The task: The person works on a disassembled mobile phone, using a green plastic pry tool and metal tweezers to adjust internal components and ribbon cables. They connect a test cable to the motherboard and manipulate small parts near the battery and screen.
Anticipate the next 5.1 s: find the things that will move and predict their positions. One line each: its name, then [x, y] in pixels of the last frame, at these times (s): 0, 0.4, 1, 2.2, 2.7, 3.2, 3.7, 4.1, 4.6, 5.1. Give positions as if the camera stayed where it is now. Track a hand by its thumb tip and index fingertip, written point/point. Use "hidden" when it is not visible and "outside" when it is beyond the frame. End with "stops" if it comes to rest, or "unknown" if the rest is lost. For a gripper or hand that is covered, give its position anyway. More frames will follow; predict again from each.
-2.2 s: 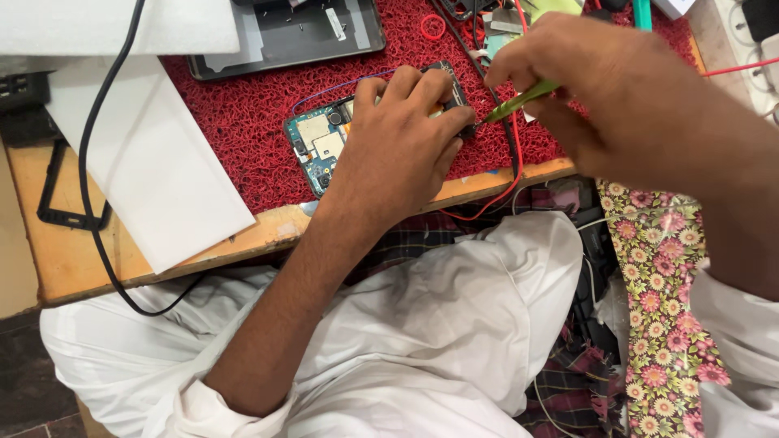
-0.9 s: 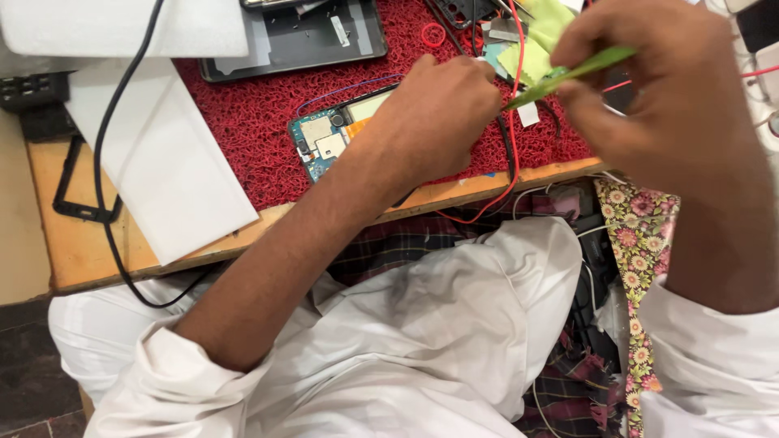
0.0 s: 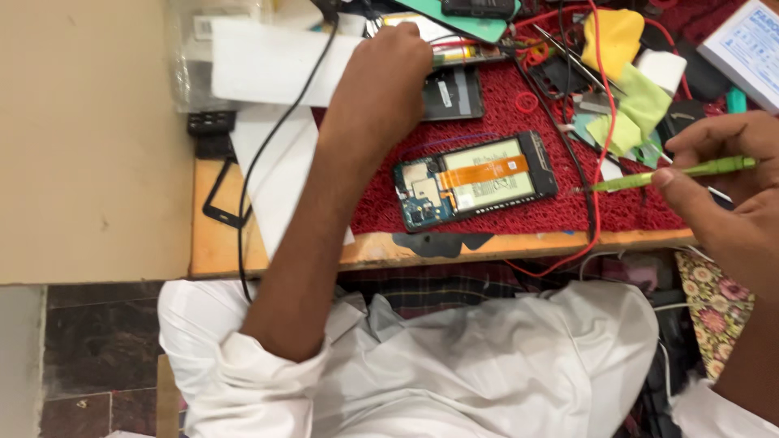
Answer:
green screwdriver: [663, 175] [636, 163] [623, 161] [577, 188] [595, 175] [591, 176] [615, 168] [703, 158] [641, 152] [636, 136]
opened smartphone: [475, 180] [468, 180] [467, 182] [468, 181] [471, 179] [472, 179] [463, 179] [455, 178] [478, 180] [478, 180]
left hand: [409, 79]/[416, 72] [508, 212]/[519, 182] [515, 215]/[532, 179] [523, 216]/[532, 181] [521, 217]/[534, 180] [525, 216]/[534, 181] [533, 203]/[542, 188] [531, 198]/[537, 197] [422, 94]/[418, 94] [437, 140]/[434, 146]
right hand: [654, 168]/[676, 144] [609, 161]/[627, 136] [583, 156]/[603, 138] [586, 192]/[628, 183] [588, 184]/[612, 151] [596, 173]/[588, 150] [622, 182]/[612, 154] [704, 165]/[723, 163] [642, 160]/[649, 157] [632, 153]/[636, 145]

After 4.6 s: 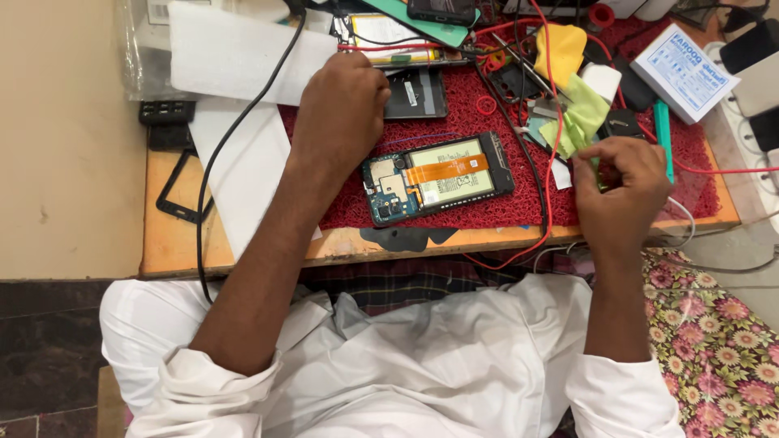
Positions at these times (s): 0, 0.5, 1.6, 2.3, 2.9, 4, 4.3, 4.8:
opened smartphone: [438, 178] [438, 178] [429, 180] [424, 189] [425, 191] [425, 191] [424, 198] [417, 220]
metal tweezers: [526, 64] [526, 64] [526, 64] [526, 64] [510, 51] [688, 56] [672, 150] [599, 248]
black plastic speaker cover: [497, 162] [497, 162] [497, 162] [505, 183] [501, 189] [501, 189] [501, 189] [504, 237]
yellow cloth: [560, 52] [560, 52] [560, 52] [560, 52] hidden [548, 113] [544, 119] [544, 119]
left hand: [386, 94]/[382, 95] [401, 140]/[398, 145] [497, 212]/[486, 132] [478, 228]/[484, 150] [478, 229]/[468, 161] [479, 242]/[479, 166] [473, 249]/[484, 177] [443, 279]/[485, 208]
right hand: [583, 162]/[588, 159] [574, 156]/[578, 148] [583, 163]/[597, 116] [618, 161]/[624, 151] [508, 72]/[510, 62] [696, 38]/[674, 44] [671, 152]/[681, 151] [568, 264]/[576, 260]

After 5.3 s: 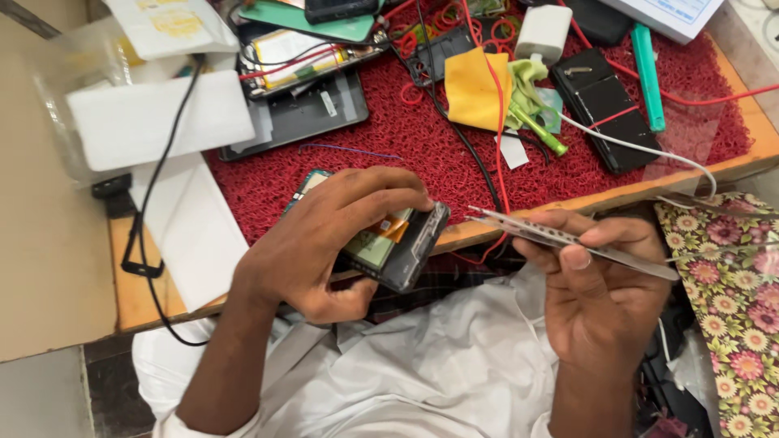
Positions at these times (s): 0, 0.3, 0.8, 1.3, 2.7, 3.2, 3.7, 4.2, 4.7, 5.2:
opened smartphone: [371, 231] [359, 232] [356, 233] [359, 228] [372, 207] [378, 212] stops
metal tweezers: [572, 242] [555, 237] [546, 238] [510, 233] [555, 190] [568, 187] [566, 190] [570, 194] [556, 175] [553, 172]
black plastic speaker cover: [416, 247] [388, 247] [372, 247] [378, 238] [432, 216] [436, 227] [436, 226] [438, 227] [439, 225] [425, 221]
left hand: [365, 292]/[417, 199] [354, 289]/[398, 200] [349, 288]/[392, 197] [384, 298]/[399, 169] [437, 265]/[439, 163] [439, 276]/[449, 176] [439, 276]/[451, 180] [438, 276]/[450, 184] [438, 272]/[449, 179] [419, 284]/[446, 169]
right hand: [571, 250]/[579, 241] [557, 236]/[567, 228] [542, 240]/[562, 234] [527, 250]/[537, 246] [562, 182]/[577, 172] [583, 180]/[591, 173] [579, 185]/[589, 178] [577, 188]/[588, 186] [565, 172]/[574, 167] [577, 164]/[587, 166]

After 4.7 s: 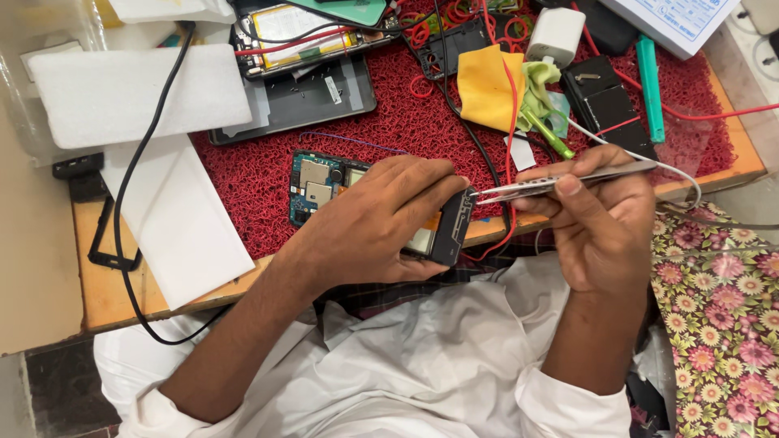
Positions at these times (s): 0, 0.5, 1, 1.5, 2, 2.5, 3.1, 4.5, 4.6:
opened smartphone: [382, 207] [390, 213] [381, 197] [386, 190] [406, 158] [414, 176] [380, 185] stops
metal tweezers: [565, 181] [563, 178] [581, 236] [573, 240] [561, 245] [552, 231] [596, 198] [368, 110] [367, 108]
black plastic speaker cover: [453, 226] [447, 224] [428, 209] [428, 199] [440, 164] [450, 174] [451, 178] [238, 185] [238, 185]
left hand: [439, 271]/[459, 179] [427, 285]/[459, 169] [403, 268]/[441, 155] [407, 255]/[440, 133] [426, 199]/[459, 133] [436, 232]/[465, 136] [456, 226]/[444, 146] [303, 187]/[261, 148] [308, 169]/[279, 134]
right hand: [569, 178]/[577, 173] [583, 171]/[591, 174] [581, 229]/[599, 223] [571, 240]/[597, 229] [559, 256]/[592, 253] [568, 247]/[576, 223] [627, 195]/[609, 187] [393, 135]/[394, 125] [389, 136]/[391, 125]

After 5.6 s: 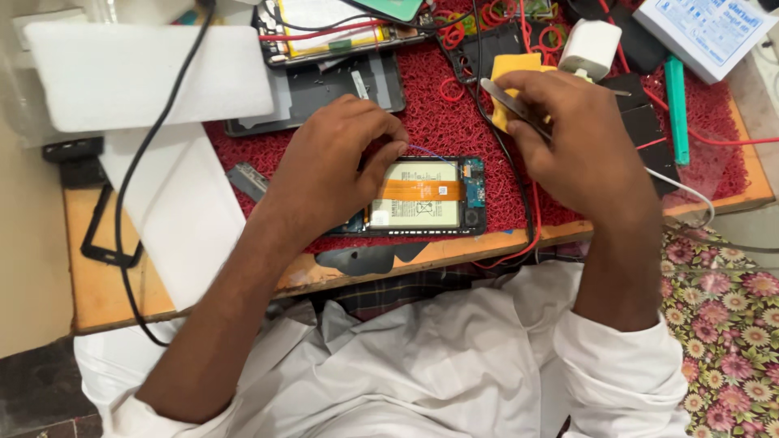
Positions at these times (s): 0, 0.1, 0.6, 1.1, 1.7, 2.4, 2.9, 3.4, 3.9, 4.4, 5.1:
thin blue antenna cable: [420, 150] [423, 146] [431, 137] [435, 132] [436, 130] [472, 155] hidden hidden hidden hidden hidden
left hand: [404, 150]/[393, 141] [406, 148]/[398, 140] [407, 150]/[402, 141] [410, 149]/[404, 139] [419, 143]/[414, 132] [468, 169]/[451, 163] [468, 173]/[452, 164] [447, 170]/[453, 155] [449, 177]/[453, 159] [456, 164]/[456, 159] [482, 158]/[467, 154]
right hand: [512, 123]/[505, 84] [509, 121]/[504, 77] [503, 183]/[505, 167] [489, 191]/[487, 175] [493, 198]/[484, 175] [499, 188]/[490, 169] [504, 186]/[497, 176] [501, 185]/[497, 175] [501, 191]/[495, 177] [496, 189]/[488, 172] [522, 185]/[505, 176]

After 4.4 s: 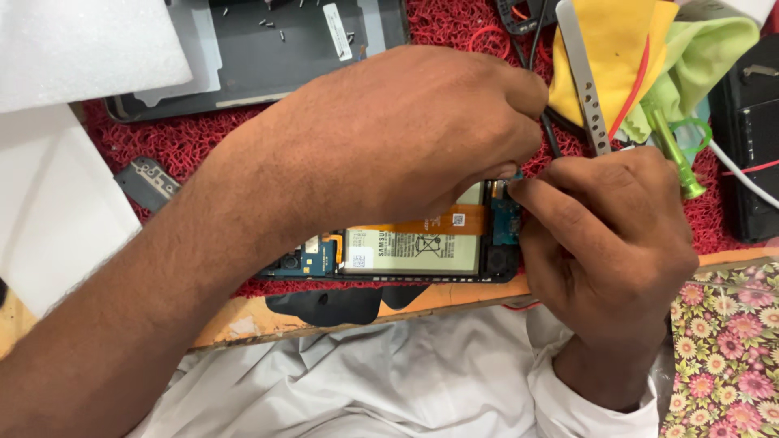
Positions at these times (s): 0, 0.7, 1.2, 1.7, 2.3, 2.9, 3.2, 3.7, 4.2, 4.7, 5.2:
metal tweezers: [589, 95] [592, 87] [592, 90] [590, 92] [589, 93] [591, 93] [590, 95] [587, 99] [579, 77] stops
left hand: [478, 163]/[479, 156] [519, 157]/[496, 147] [506, 167]/[500, 155] [503, 185]/[493, 166] [502, 178]/[507, 161] [473, 164]/[497, 162] [486, 172]/[509, 158] [497, 157]/[490, 145] [495, 157]/[484, 151] [498, 168]/[486, 150] [487, 158]/[479, 155]
right hand: [531, 200]/[525, 182] [568, 195]/[548, 184] [563, 198]/[546, 184] [557, 200]/[538, 183] [559, 198]/[540, 185] [559, 198]/[539, 181] [561, 198]/[535, 178] [563, 195]/[540, 180] [565, 182]/[544, 165] [550, 186]/[534, 172] [543, 202]/[526, 171]

